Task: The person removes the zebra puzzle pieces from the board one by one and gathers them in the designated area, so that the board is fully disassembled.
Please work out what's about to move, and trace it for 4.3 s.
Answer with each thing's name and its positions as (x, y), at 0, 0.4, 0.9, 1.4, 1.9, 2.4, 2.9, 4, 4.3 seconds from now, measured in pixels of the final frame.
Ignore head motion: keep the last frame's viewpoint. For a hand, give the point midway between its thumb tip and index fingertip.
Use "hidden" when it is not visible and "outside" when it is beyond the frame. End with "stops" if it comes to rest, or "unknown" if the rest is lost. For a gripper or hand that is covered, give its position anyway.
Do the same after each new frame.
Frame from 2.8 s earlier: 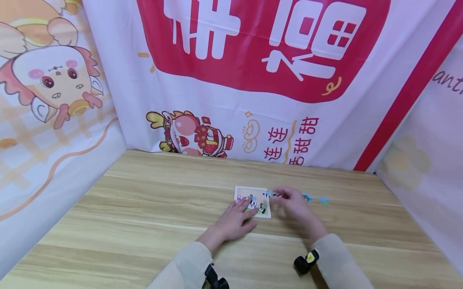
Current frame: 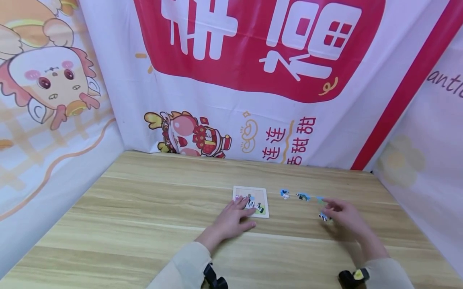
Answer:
zebra striped torso puzzle piece: (250, 201) (250, 201) (250, 201) (250, 201) (249, 201) (249, 200) (249, 200) (254, 196) (264, 195)
left hand: (252, 215) (243, 212) (238, 211) (239, 212) stops
right hand: (317, 204) (285, 199) (258, 195) (249, 199) (247, 200) (247, 201) (248, 199) (252, 195) (262, 194)

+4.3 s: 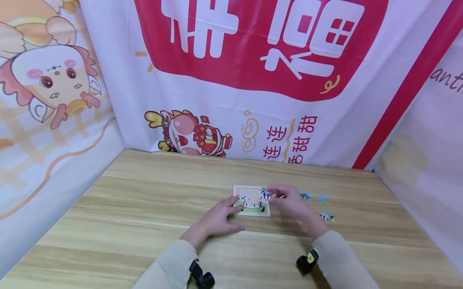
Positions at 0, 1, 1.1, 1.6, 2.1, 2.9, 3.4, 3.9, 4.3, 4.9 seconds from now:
zebra striped torso puzzle piece: (265, 194) (311, 204) (312, 206) (310, 211) stops
right hand: (263, 194) (309, 204) (310, 205) (308, 209) (306, 210) (307, 206) (309, 202) (298, 192) (275, 188) (249, 192)

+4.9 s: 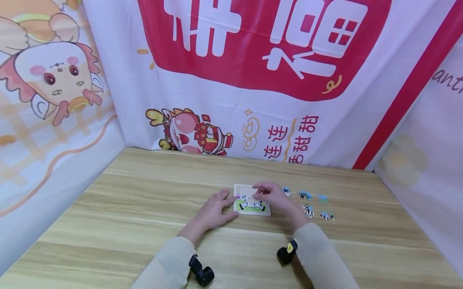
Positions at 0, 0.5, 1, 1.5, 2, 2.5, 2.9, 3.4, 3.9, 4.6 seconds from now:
zebra pink muzzle puzzle piece: (242, 197) (242, 197) (242, 196) (242, 196) (243, 196) (246, 190) (258, 188) (283, 188) (293, 199) (292, 206)
right hand: (249, 191) (242, 197) (240, 198) (241, 198) (241, 197) (244, 192) (256, 188) (281, 189) (291, 201) (289, 206)

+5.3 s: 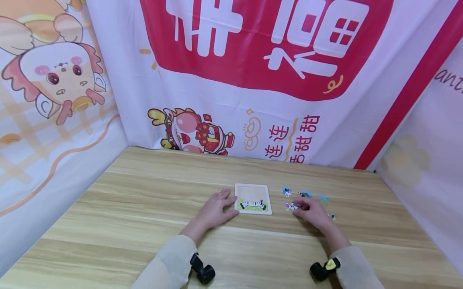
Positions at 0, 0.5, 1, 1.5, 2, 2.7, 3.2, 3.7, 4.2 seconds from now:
zebra hind leg corner puzzle piece: (263, 206) (263, 206) (263, 206) (262, 206) (262, 206) (263, 204) (263, 204) (287, 201) (318, 209)
left hand: (234, 204) (240, 205) (253, 216) (252, 217) unknown
right hand: (289, 205) (288, 201) (266, 200) (260, 207) (260, 207) (260, 205) (262, 205) (284, 202) (316, 208)

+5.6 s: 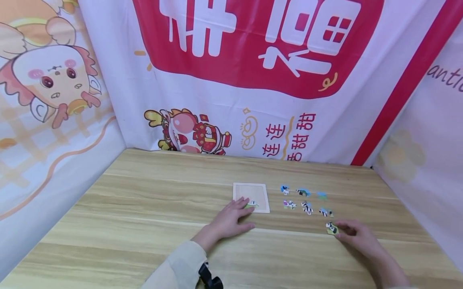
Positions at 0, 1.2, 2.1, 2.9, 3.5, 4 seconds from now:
right hand: (329, 229) (298, 200) (249, 198) (248, 206) stops

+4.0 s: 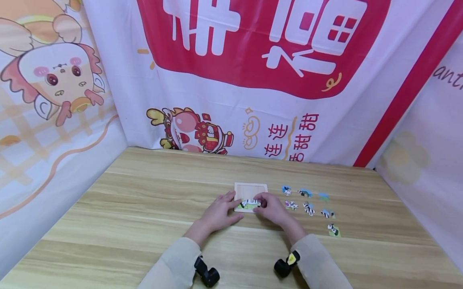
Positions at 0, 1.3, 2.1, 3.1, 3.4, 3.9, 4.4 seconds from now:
zebra belly and grass puzzle piece: (253, 204) (281, 202) (313, 215) (314, 224) stops
right hand: (250, 204) (277, 201) (311, 216) (311, 223) stops

